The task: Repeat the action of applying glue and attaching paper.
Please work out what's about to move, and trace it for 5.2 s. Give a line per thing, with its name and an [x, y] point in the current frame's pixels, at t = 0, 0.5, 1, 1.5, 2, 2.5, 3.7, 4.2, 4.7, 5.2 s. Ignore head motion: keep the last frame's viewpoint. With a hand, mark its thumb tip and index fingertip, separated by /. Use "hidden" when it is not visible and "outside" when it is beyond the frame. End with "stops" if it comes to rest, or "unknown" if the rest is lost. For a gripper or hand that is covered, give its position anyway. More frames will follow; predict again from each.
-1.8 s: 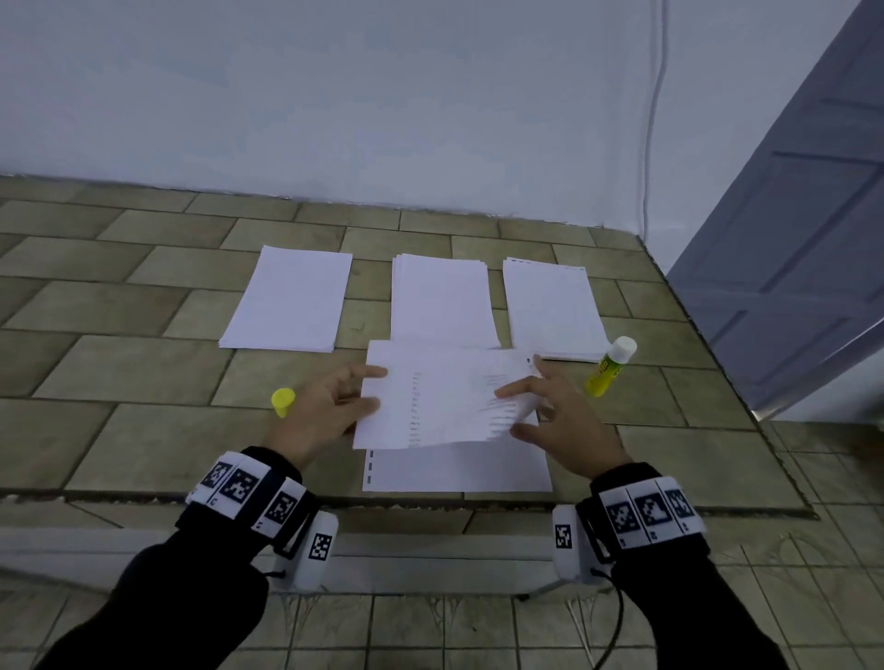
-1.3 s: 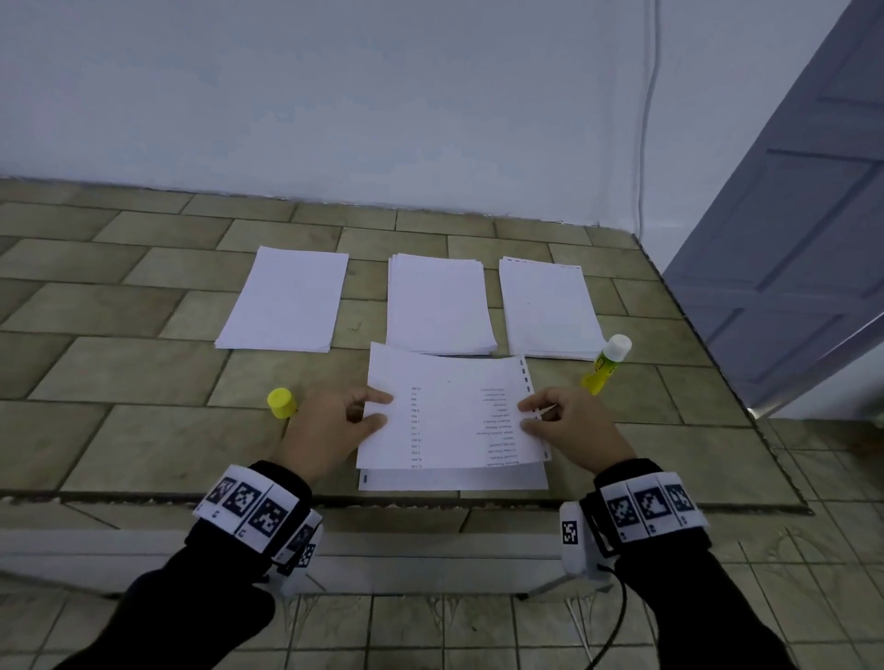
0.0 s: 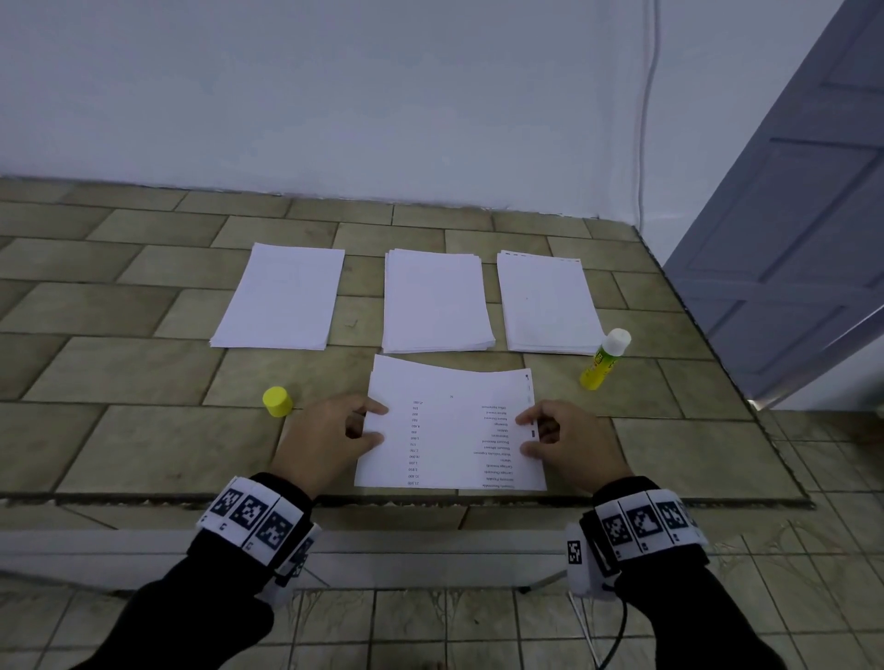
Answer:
paper sheet with printed list: [452, 428] [451, 428] [450, 429] [445, 429] [444, 429] [449, 429] [453, 431] [446, 279] [433, 299] [432, 297]
left hand: [379, 434]/[384, 410] [380, 435]/[382, 409] [381, 437]/[382, 395] [396, 414]/[385, 382] [394, 417]/[380, 391] [394, 420]/[381, 393] [407, 415]/[378, 373] [415, 420]/[370, 361] [412, 418]/[376, 364] [405, 409]/[395, 372]
right hand: [521, 446]/[518, 422] [520, 444]/[516, 422] [520, 445]/[513, 419] [429, 415]/[441, 381] [455, 412]/[468, 372] [406, 425]/[412, 389] [521, 371]/[516, 372] [531, 272]/[525, 263] [489, 321]/[485, 312] [491, 308]/[485, 304]

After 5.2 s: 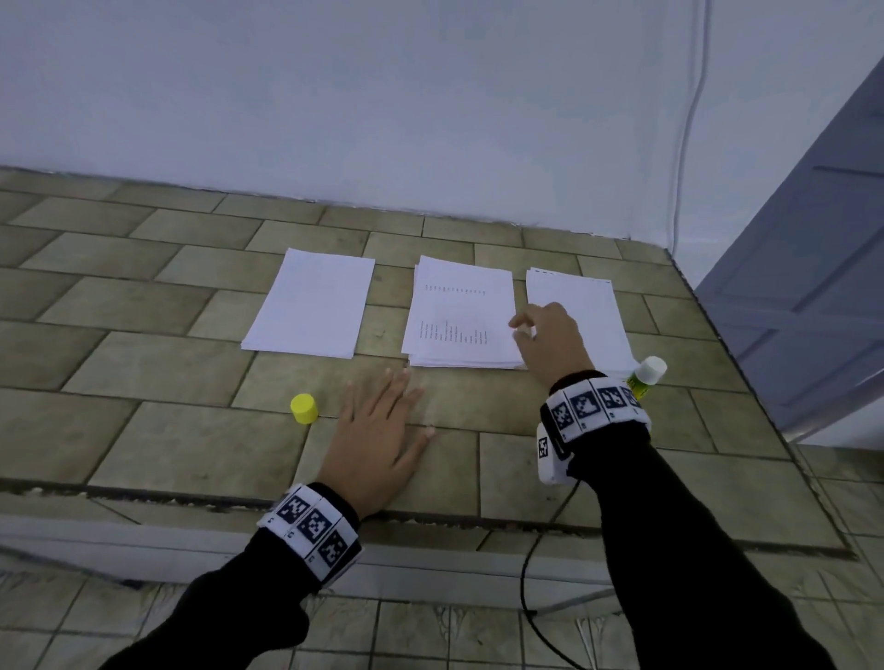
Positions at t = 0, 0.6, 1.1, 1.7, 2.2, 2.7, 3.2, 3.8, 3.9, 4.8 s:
yellow glue stick: [642, 380] [636, 388] [631, 385] [621, 387] [586, 400] [488, 380] [463, 383] [417, 368] [417, 368] [478, 386]
white punched paper sheet: [312, 303] [317, 301] [317, 298] [456, 310] [475, 444] [467, 449] [469, 453] stops
left hand: [433, 426]/[422, 386] [335, 322]/[306, 297] [320, 316]/[302, 307] [418, 369]/[425, 327] [404, 470]/[448, 430] [421, 451]/[404, 385] [417, 460]/[405, 399] [424, 446]/[400, 403] [423, 446]/[398, 405] [427, 455]/[402, 392]
right hand: [521, 327]/[515, 322] [624, 369]/[666, 357] [617, 389]/[640, 372] [609, 392]/[627, 373] [569, 397]/[581, 370] [477, 386]/[493, 367] [447, 392]/[464, 361] [412, 382]/[416, 349] [413, 382]/[417, 349] [462, 402]/[477, 390]

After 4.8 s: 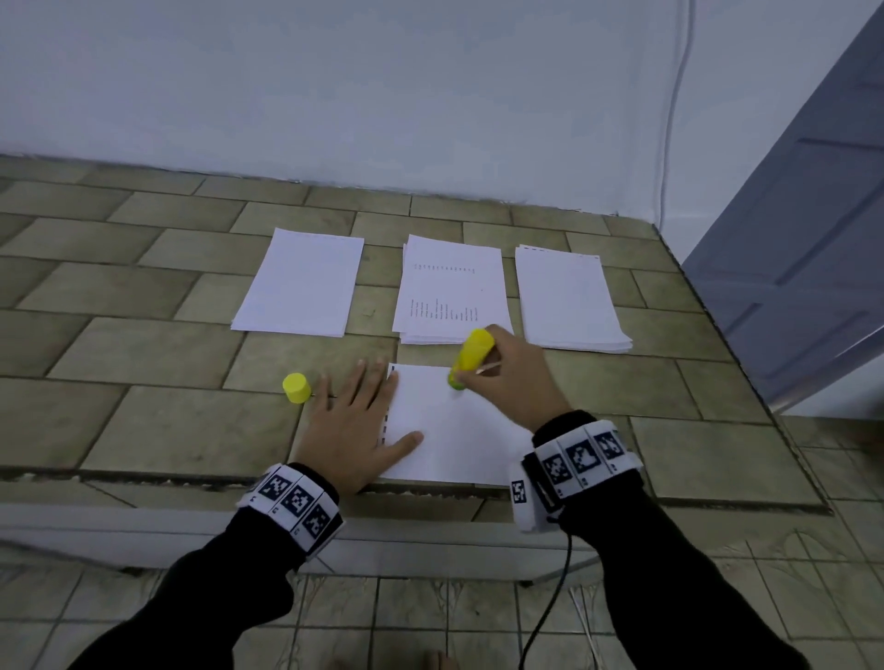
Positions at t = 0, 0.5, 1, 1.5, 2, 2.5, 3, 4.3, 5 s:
yellow glue stick: [470, 359] [419, 383] [558, 389] [401, 430] [535, 432] [498, 415] [408, 407] [481, 359] [555, 435]
left hand: [421, 429]/[394, 370] [427, 442]/[394, 367] [417, 425]/[391, 376] [389, 422]/[387, 387] [392, 413]/[388, 381] [391, 412]/[383, 383] [390, 412]/[387, 393] [424, 436]/[389, 365] [425, 436]/[389, 366]
right hand: [454, 377]/[469, 364] [412, 397]/[416, 384] [543, 401]/[552, 388] [390, 448]/[395, 427] [526, 447]/[527, 433] [481, 433]/[480, 411] [403, 424]/[405, 410] [479, 374]/[484, 367] [544, 456]/[540, 429]

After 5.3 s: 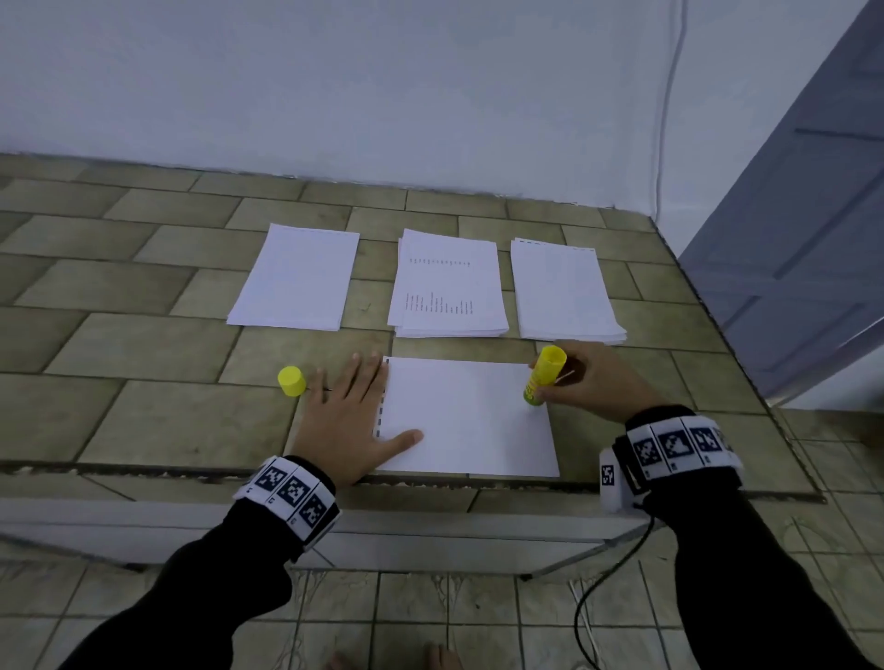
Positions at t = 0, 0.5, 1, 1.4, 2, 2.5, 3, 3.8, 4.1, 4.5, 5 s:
yellow glue stick: [544, 376] [553, 356] [606, 346] [619, 342] stops
white punched paper sheet: [564, 289] [564, 289] [564, 289] [564, 289] [561, 286] [557, 284] [469, 310] [461, 390] [463, 407] stops
left hand: [419, 428]/[385, 360] [419, 427]/[383, 359] [418, 425]/[384, 360] [418, 426]/[383, 358] [395, 401]/[378, 354] [395, 402]/[379, 351] [348, 357]/[360, 334] [378, 391]/[389, 378] [393, 411]/[404, 392] [390, 418]/[402, 401] [391, 421]/[401, 401]
right hand: [534, 393]/[535, 376] [544, 366]/[550, 340] [599, 354]/[616, 338] [597, 360]/[633, 372] [525, 315]/[552, 305] [540, 311]/[556, 305] [507, 365]/[502, 341] [539, 410]/[529, 391] [529, 430]/[528, 400] [530, 439]/[530, 406] [530, 442]/[531, 408]

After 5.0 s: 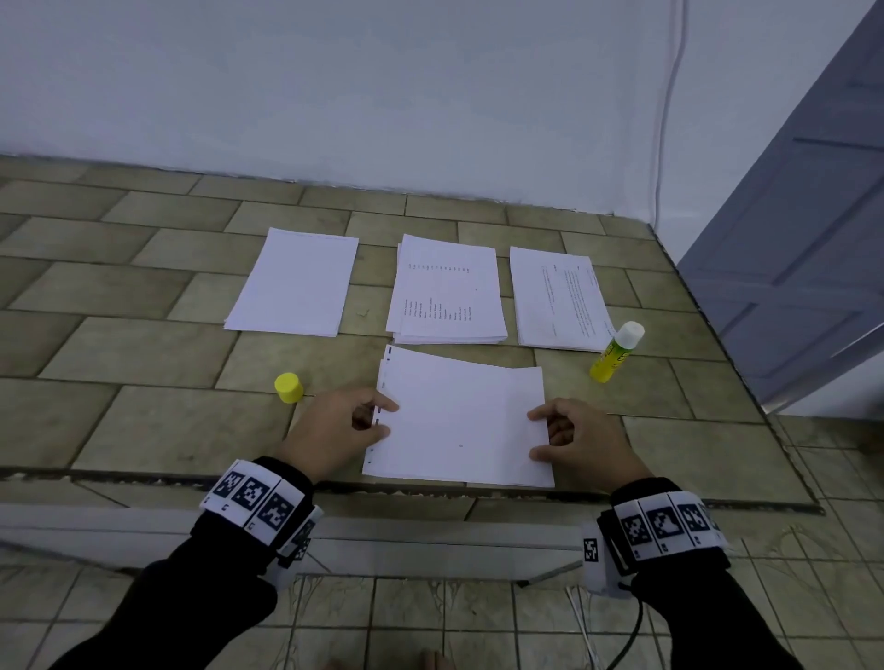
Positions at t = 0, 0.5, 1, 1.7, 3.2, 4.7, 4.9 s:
white punched paper sheet: [460, 420] [460, 419] [462, 424] [452, 422] [465, 428] [447, 288] [447, 288]
left hand: [388, 428]/[398, 409] [388, 430]/[397, 411] [408, 401]/[398, 361] [404, 409]/[390, 380] [404, 400]/[382, 390] [358, 333]/[361, 303] [301, 275]/[281, 259]
right hand: [528, 450]/[529, 416] [528, 451]/[529, 417] [527, 445]/[525, 410] [463, 403]/[480, 367] [519, 381]/[525, 366] [504, 299]/[508, 286] [557, 293]/[577, 263]

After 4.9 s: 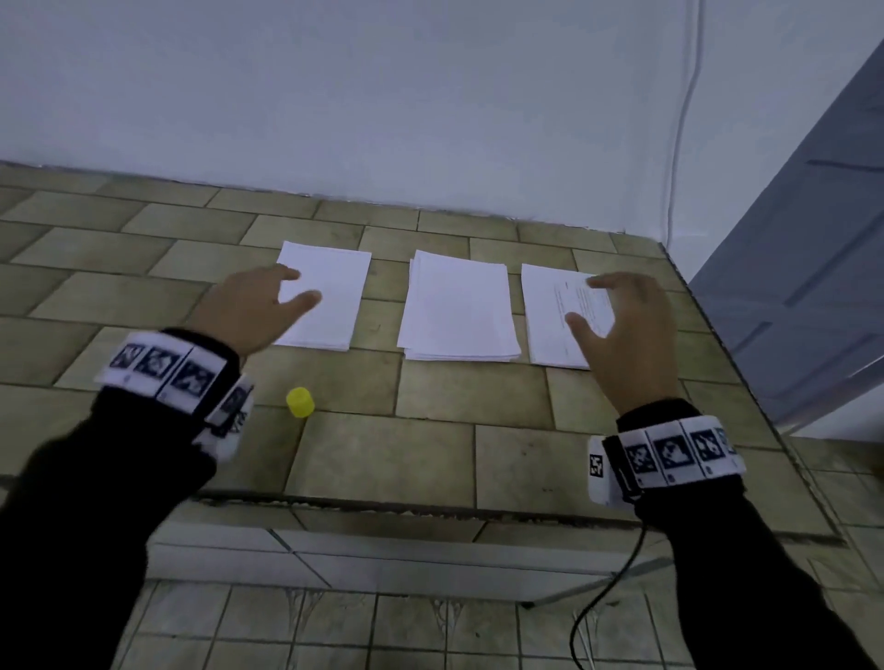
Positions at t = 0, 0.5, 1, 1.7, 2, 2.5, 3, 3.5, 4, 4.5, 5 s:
yellow glue stick: [631, 373] [630, 373] [625, 372] [568, 380] [523, 378] [438, 365] [410, 370] [557, 383] [418, 406] [494, 417] [468, 445]
white punched paper sheet: [312, 293] [314, 294] [307, 237] [472, 443] [472, 449] [450, 455] [460, 456] stops
left hand: [316, 291]/[296, 274] [329, 333]/[297, 302] [310, 248]/[281, 257] [409, 489]/[438, 435] [425, 458]/[411, 394] [404, 461]/[389, 390] [414, 447]/[385, 404] [412, 446]/[385, 398] [419, 460]/[387, 388] [417, 460]/[386, 389] [384, 431]/[387, 390]
right hand: [571, 314]/[592, 284] [611, 375]/[640, 362] [615, 377]/[634, 362] [559, 381]/[569, 358] [516, 384]/[525, 359] [429, 381]/[437, 362] [401, 386]/[410, 369] [546, 395]/[555, 385] [408, 420]/[417, 411] [487, 419]/[502, 428] [453, 457]/[461, 449]

